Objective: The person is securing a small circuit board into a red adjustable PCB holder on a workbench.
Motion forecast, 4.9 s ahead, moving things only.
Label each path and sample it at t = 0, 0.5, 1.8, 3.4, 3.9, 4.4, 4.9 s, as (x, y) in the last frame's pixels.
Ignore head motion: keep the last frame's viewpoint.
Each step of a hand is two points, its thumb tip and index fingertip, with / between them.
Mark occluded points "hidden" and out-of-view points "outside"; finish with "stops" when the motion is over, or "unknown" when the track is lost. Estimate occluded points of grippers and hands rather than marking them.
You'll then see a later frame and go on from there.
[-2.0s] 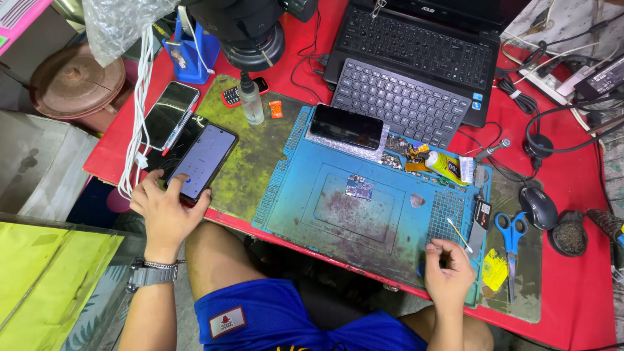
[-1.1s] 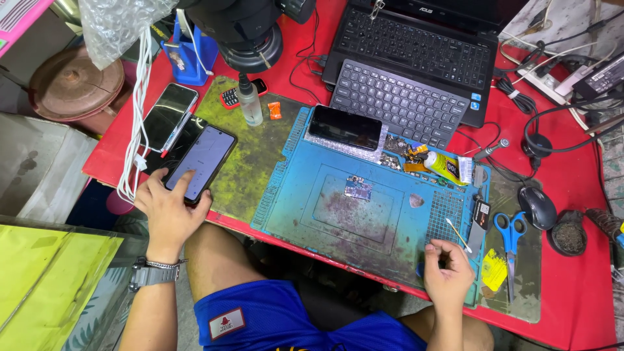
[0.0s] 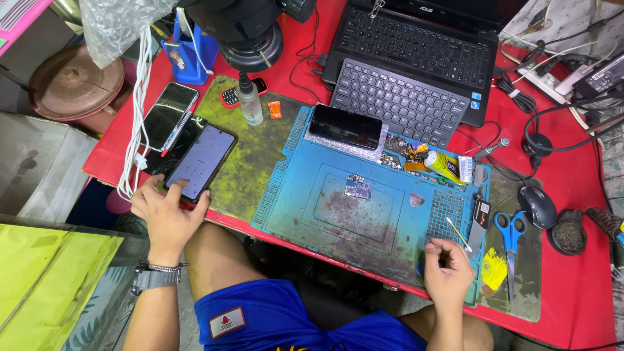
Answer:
left hand: (207, 193)/(187, 185) (207, 194)/(170, 178) (255, 218)/(252, 202) (332, 205)/(324, 168) (325, 197)/(317, 170) stops
right hand: (432, 245)/(432, 242) (433, 246)/(432, 242) (432, 244)/(431, 241) (529, 162)/(521, 167) outside outside outside

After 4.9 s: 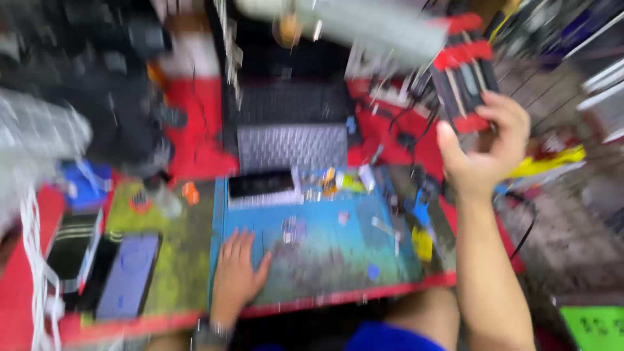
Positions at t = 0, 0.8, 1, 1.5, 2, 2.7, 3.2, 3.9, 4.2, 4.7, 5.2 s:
small blue circuit board: (293, 230) (293, 230) (293, 230) (293, 230) (293, 230) (293, 230) (293, 230) (293, 230) (293, 230) (297, 216) (318, 252)
red adjustable PCB holder: (466, 78) (325, 262) (327, 263) (301, 264) (289, 271) (286, 269) (289, 268) (290, 267) (288, 267) (294, 270) (306, 271)
left hand: (269, 255)/(252, 234) (340, 319)/(311, 278) (342, 300)/(315, 269) (269, 291)/(266, 248) (258, 279)/(265, 252) (271, 284)/(267, 254) (291, 303)/(273, 253) (291, 302)/(272, 253) (290, 302)/(271, 251) (290, 303)/(273, 253) (308, 267)/(299, 234)
right hand: (445, 121)/(479, 114) (346, 289)/(348, 279) (357, 276)/(360, 267) (328, 290)/(322, 252) (320, 303)/(326, 277) (323, 295)/(327, 289) (325, 299)/(326, 289) (324, 307)/(321, 298) (325, 269)/(321, 262) (308, 217)/(304, 217) (332, 254)/(327, 244)

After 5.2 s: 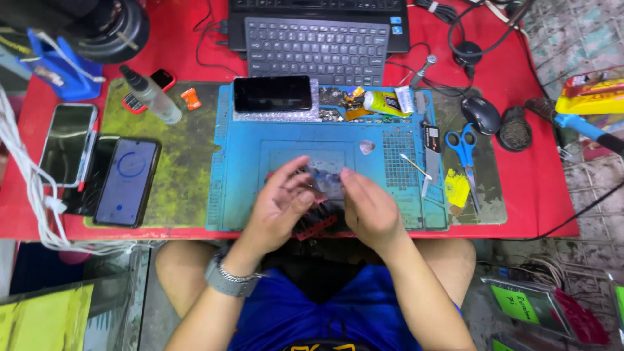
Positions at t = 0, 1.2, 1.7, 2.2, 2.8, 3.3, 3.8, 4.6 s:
small blue circuit board: (327, 181) (313, 202) (336, 180) (330, 170) (325, 171) (323, 175) (322, 177) (325, 172)
red adjustable PCB holder: (310, 209) (310, 209) (293, 203) (297, 165) (290, 150) (292, 152) (298, 153) (299, 145)
left hand: (311, 197)/(306, 157) (308, 223)/(306, 178) (294, 248)/(287, 172) (289, 210)/(306, 135) (295, 206)/(277, 161) (296, 201)/(288, 167) (313, 211)/(298, 210) (306, 202)/(285, 182)
right hand: (343, 186)/(337, 174) (321, 223)/(330, 196) (340, 197)/(347, 181) (333, 187)/(344, 171) (331, 184)/(334, 174) stops

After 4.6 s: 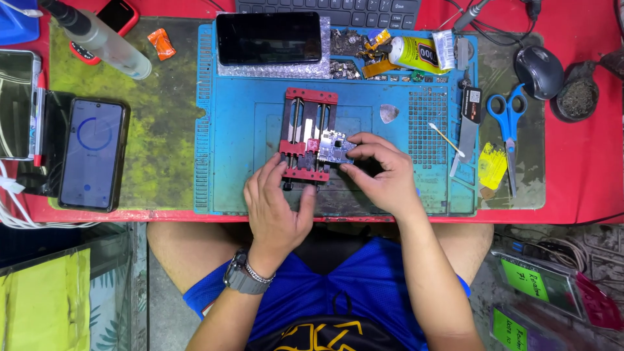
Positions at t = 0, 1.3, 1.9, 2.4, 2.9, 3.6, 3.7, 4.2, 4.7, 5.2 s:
small blue circuit board: (336, 147) (335, 147) (336, 148) (335, 148) (335, 148) (334, 149) (334, 149) (332, 152) (329, 160) (329, 160)
left hand: (312, 186)/(286, 163) (320, 191)/(290, 161) (319, 190)/(284, 158) (311, 187)/(277, 158) (320, 190)/(282, 159) (323, 194)/(282, 160) (322, 191)/(283, 160) (314, 189)/(280, 160) (297, 184)/(279, 161) (328, 191)/(285, 166)
right hand: (343, 165)/(348, 155) (343, 164)/(350, 156) (343, 165)/(348, 155) (344, 165)/(347, 156) (343, 165)/(347, 156) (342, 167)/(347, 157) (342, 167)/(347, 157) (340, 169)/(347, 159) (336, 176)/(342, 165) (340, 176)/(339, 166)

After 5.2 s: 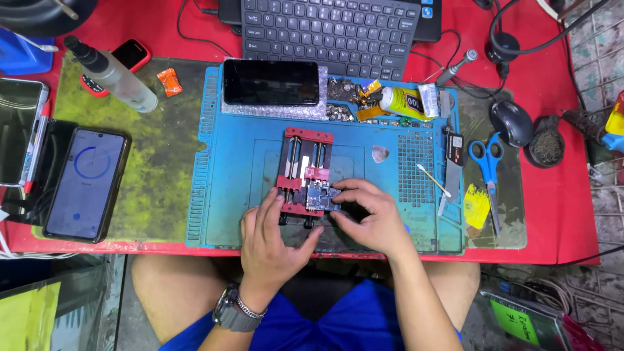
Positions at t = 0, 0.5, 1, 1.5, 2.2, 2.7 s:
left hand: (322, 226)/(281, 200) (319, 225)/(280, 200) (316, 228)/(279, 198) (322, 225)/(279, 198) (318, 223)/(279, 194) (292, 217)/(276, 194)

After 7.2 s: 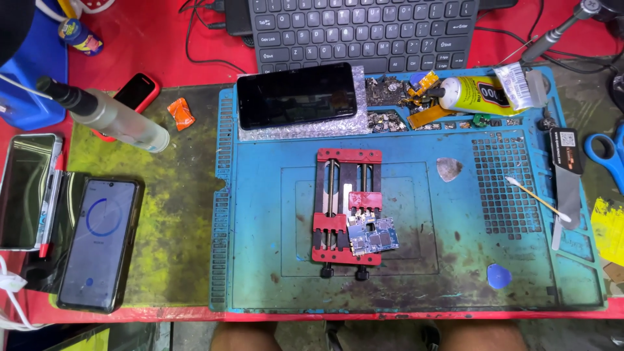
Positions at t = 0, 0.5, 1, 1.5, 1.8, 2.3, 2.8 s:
left hand: (117, 294)/(132, 301) (379, 279)/(335, 247) (368, 277)/(321, 244) (375, 282)/(321, 242) (375, 278)/(322, 240) stops
right hand: (491, 286)/(502, 262) (392, 263)/(401, 235) (390, 257)/(391, 212) (387, 255)/(384, 227) (392, 255)/(386, 234) (395, 250)/(393, 232) (392, 255)/(389, 237)

